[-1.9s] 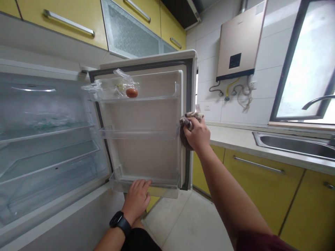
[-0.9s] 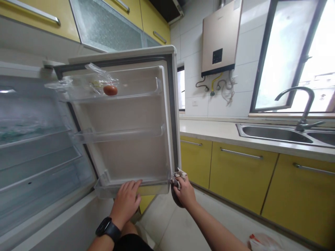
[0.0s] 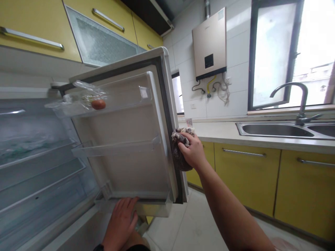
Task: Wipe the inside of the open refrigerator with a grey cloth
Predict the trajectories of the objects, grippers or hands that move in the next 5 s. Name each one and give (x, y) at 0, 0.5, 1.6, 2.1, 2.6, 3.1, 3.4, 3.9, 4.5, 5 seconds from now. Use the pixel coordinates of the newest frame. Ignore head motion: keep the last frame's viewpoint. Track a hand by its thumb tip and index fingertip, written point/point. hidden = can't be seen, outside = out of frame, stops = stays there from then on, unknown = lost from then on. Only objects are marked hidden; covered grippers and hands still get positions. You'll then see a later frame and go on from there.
grey patterned cloth: (182, 146) (174, 104) (181, 143) (186, 182) (188, 202) (189, 195) (186, 174) (178, 124) (178, 69) (180, 95)
left hand: (132, 211)/(138, 199) (133, 210)/(139, 199) (136, 207)/(141, 197) (137, 205)/(141, 195) (136, 205)/(141, 195) (135, 208)/(140, 197) (135, 208)/(139, 198) (134, 210)/(139, 200) (130, 215)/(137, 203) (132, 212)/(140, 201)
right hand: (179, 142)/(177, 134) (170, 93)/(169, 91) (178, 143)/(174, 127) (187, 184)/(182, 169) (189, 203)/(184, 187) (189, 195)/(184, 184) (185, 173)/(181, 163) (175, 122)/(173, 111) (170, 65)/(172, 54) (170, 92)/(172, 79)

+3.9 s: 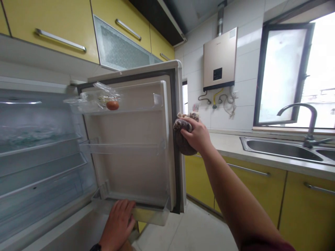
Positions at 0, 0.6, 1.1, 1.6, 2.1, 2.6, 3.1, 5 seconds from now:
grey patterned cloth: (184, 132) (190, 81) (189, 105) (188, 114) (189, 149) (190, 187) (191, 203) (182, 55)
left hand: (129, 214)/(135, 204) (124, 219)/(133, 208) (127, 216)/(136, 205) (127, 217)/(136, 206) (128, 215)/(136, 204) (131, 212)/(138, 202) (130, 213)/(137, 203) (116, 225)/(128, 210)
right hand: (181, 130)/(180, 119) (183, 76)/(185, 67) (180, 101)/(183, 89) (184, 111)/(184, 98) (186, 149)/(185, 136) (189, 190)/(185, 178) (190, 207)/(186, 197) (174, 64)/(178, 57)

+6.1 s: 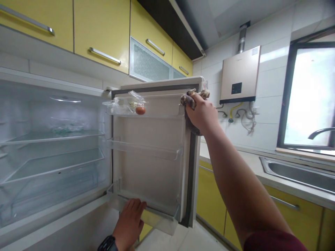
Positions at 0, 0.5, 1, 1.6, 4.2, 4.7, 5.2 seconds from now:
grey patterned cloth: (193, 105) (192, 123) (182, 115) (169, 106) (118, 124) (138, 122) (199, 118)
left hand: (135, 220)/(147, 206) (139, 217)/(150, 202) (139, 220)/(150, 201) (148, 214)/(155, 195) unknown
right hand: (188, 104)/(190, 97) (187, 125)/(189, 117) unknown

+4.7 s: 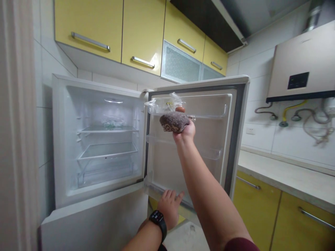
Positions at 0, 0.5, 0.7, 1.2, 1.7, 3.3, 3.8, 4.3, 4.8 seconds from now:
grey patterned cloth: (174, 122) (251, 121) (239, 117) (233, 144) (235, 161) hidden (182, 160) (205, 158) (231, 155)
left hand: (180, 210)/(183, 193) (177, 212)/(184, 193) (176, 212)/(184, 193) (178, 211)/(185, 194) (177, 213)/(184, 195) (155, 204)/(159, 183) (153, 204)/(159, 182) stops
right hand: (192, 117)/(189, 114) (259, 113)/(272, 105) (236, 112)/(239, 104) (227, 145)/(228, 134) (228, 158)/(231, 151) unknown

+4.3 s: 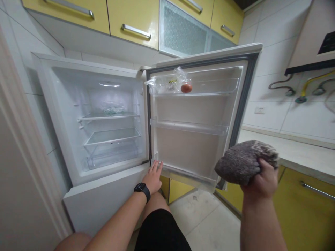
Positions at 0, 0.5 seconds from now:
grey patterned cloth: (209, 139) (238, 134)

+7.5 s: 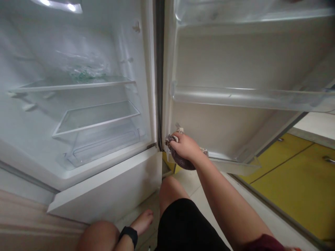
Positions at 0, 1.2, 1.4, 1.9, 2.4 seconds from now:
grey patterned cloth: (181, 153) (228, 160) (215, 161) (188, 158) (204, 159)
left hand: (152, 218)/(154, 219) (155, 223)/(154, 225) stops
right hand: (172, 142)/(172, 141) (214, 149)/(215, 151) (199, 150)/(200, 151) (171, 150)/(171, 149) (189, 143)/(189, 143)

